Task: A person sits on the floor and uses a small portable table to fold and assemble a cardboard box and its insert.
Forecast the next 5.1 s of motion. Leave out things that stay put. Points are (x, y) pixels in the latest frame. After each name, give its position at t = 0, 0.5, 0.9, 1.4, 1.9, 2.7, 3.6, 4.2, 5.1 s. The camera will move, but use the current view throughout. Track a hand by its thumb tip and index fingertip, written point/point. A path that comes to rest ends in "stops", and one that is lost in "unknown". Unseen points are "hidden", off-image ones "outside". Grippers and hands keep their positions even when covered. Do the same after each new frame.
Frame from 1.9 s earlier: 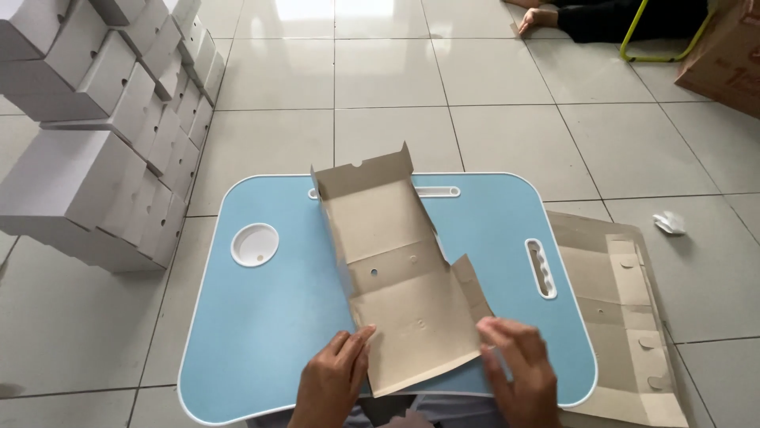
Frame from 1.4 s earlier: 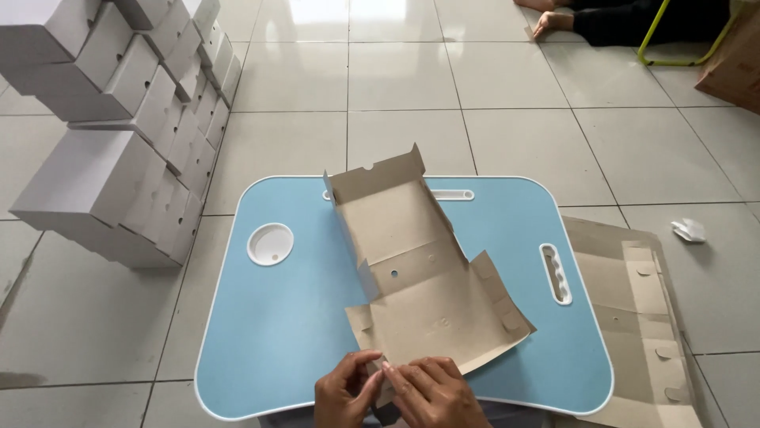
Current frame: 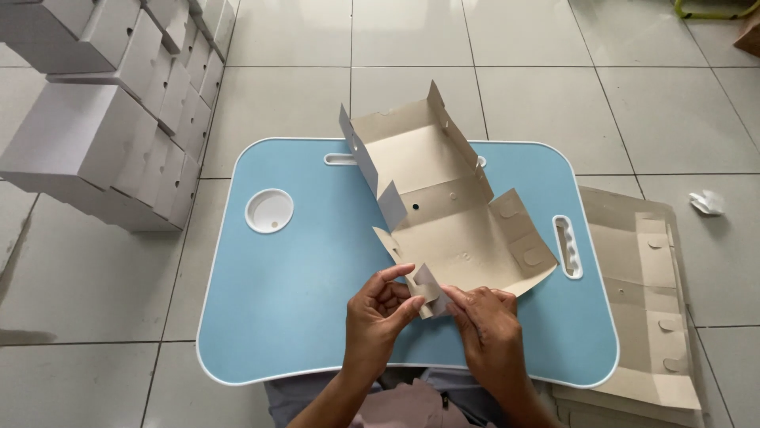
white and brown folding cardboard box: (437, 210) (423, 227) (406, 234) (400, 230) (394, 222) (396, 222) (398, 219) (396, 217) (419, 206)
left hand: (424, 299)/(414, 268) (394, 306)/(392, 283) (347, 266)/(348, 244) (460, 215)/(446, 208) (435, 235)/(445, 221) (442, 248)/(450, 224) (449, 247)/(454, 236) (414, 231)/(420, 210) (361, 214)/(357, 191)
right hand: (451, 305)/(442, 288) (398, 341)/(389, 330) (484, 260)/(495, 261) (463, 236)/(474, 263) (470, 227)/(464, 239) (466, 231)/(468, 246) (470, 223)/(467, 235) (460, 232)/(462, 225) (382, 208)/(382, 198)

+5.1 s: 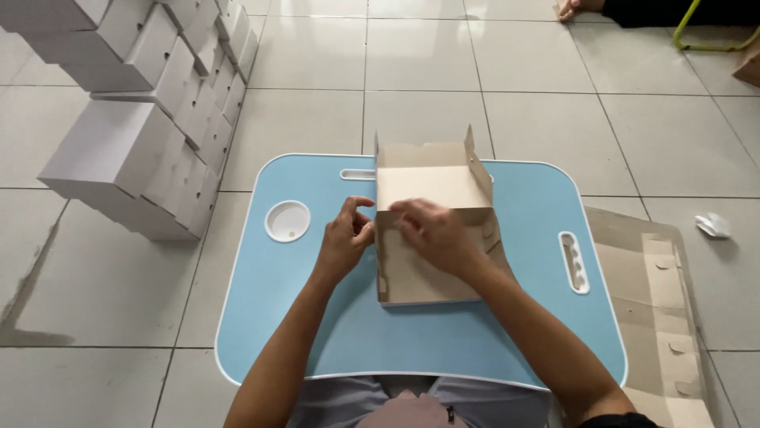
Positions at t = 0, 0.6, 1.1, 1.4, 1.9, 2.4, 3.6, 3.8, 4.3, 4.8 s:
white and brown folding cardboard box: (432, 221) (441, 221) (444, 225) (444, 224) (449, 220) (446, 222) (449, 222) (445, 222) (443, 221) (433, 226)
left hand: (376, 228)/(373, 206) (379, 234)/(378, 219) (386, 234)/(382, 222) (380, 237)/(381, 221) (379, 235)/(379, 217) (386, 235)/(375, 224) (395, 238)/(382, 224) (392, 237)/(378, 224) (386, 232)/(379, 225) (389, 231)/(363, 210)
right hand: (398, 222)/(398, 213) (388, 241)/(377, 221) (388, 243)/(378, 224) (391, 246)/(379, 227) (406, 243)/(390, 226) (405, 239)/(387, 220) (403, 237)/(395, 225) (398, 242)/(392, 230) (396, 249)/(390, 236) (418, 236)/(404, 220)

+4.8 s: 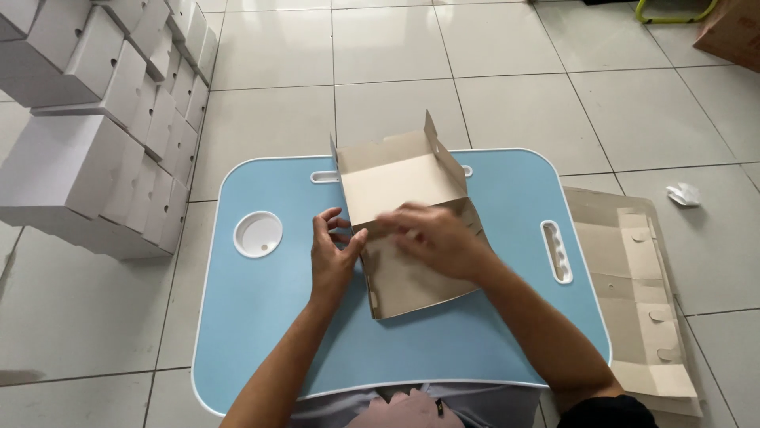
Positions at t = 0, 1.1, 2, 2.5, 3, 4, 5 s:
white and brown folding cardboard box: (411, 221) (414, 217) (416, 215) (410, 223) (391, 223) (371, 223) (369, 222)
left hand: (366, 231)/(338, 211) (351, 220)/(361, 201) (342, 212)/(355, 204) (345, 249)/(339, 245) (449, 245)/(449, 234) (420, 232)/(421, 252) (424, 245)/(421, 255)
right hand: (394, 236)/(379, 220) (456, 177)/(446, 176) (449, 205)/(493, 161) (443, 220)/(497, 190) (433, 243)/(458, 227) (443, 234)/(443, 229) (439, 240)/(441, 237)

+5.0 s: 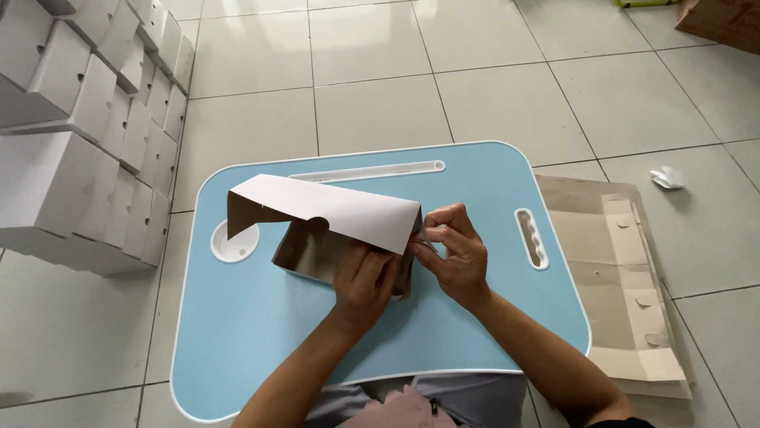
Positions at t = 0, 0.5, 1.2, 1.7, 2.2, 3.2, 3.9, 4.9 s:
white and brown folding cardboard box: (338, 228) (336, 227) (335, 220) (389, 208) (406, 213) (441, 216) (440, 210) (445, 214)
left hand: (396, 248)/(393, 260) (392, 243)/(394, 252) (403, 251)/(402, 245) (337, 217)/(275, 184) (381, 231)/(323, 185) (400, 268)/(388, 264) (392, 253)/(389, 257) (404, 260)/(385, 258)
right hand: (411, 243)/(413, 240) (408, 248)/(413, 238) (396, 257)/(408, 236) (469, 196)/(478, 180) (456, 210)/(471, 214) (415, 247)/(423, 271) (407, 251)/(416, 258) (411, 245)/(426, 262)

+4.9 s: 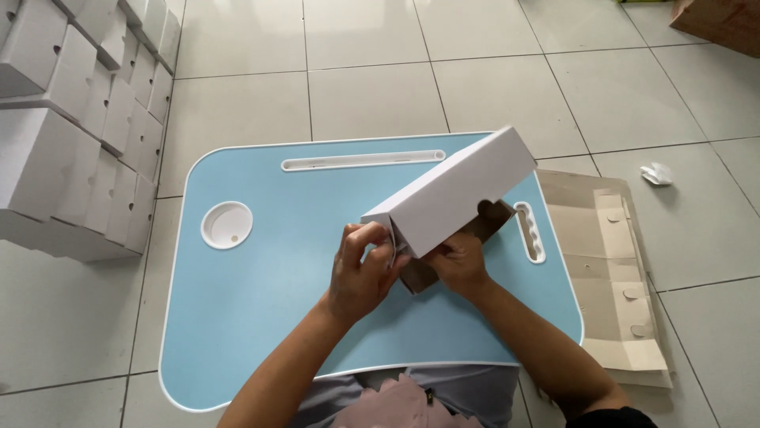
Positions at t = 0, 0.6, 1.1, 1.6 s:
white and brown folding cardboard box: (451, 208) (460, 229) (409, 225) (407, 217)
left hand: (409, 254)/(389, 252) (430, 285)/(399, 219) (343, 224)/(316, 186) (338, 217)/(307, 177)
right hand: (414, 239)/(429, 256) (397, 258)/(425, 267) (433, 256)/(425, 245) (437, 214)/(462, 146)

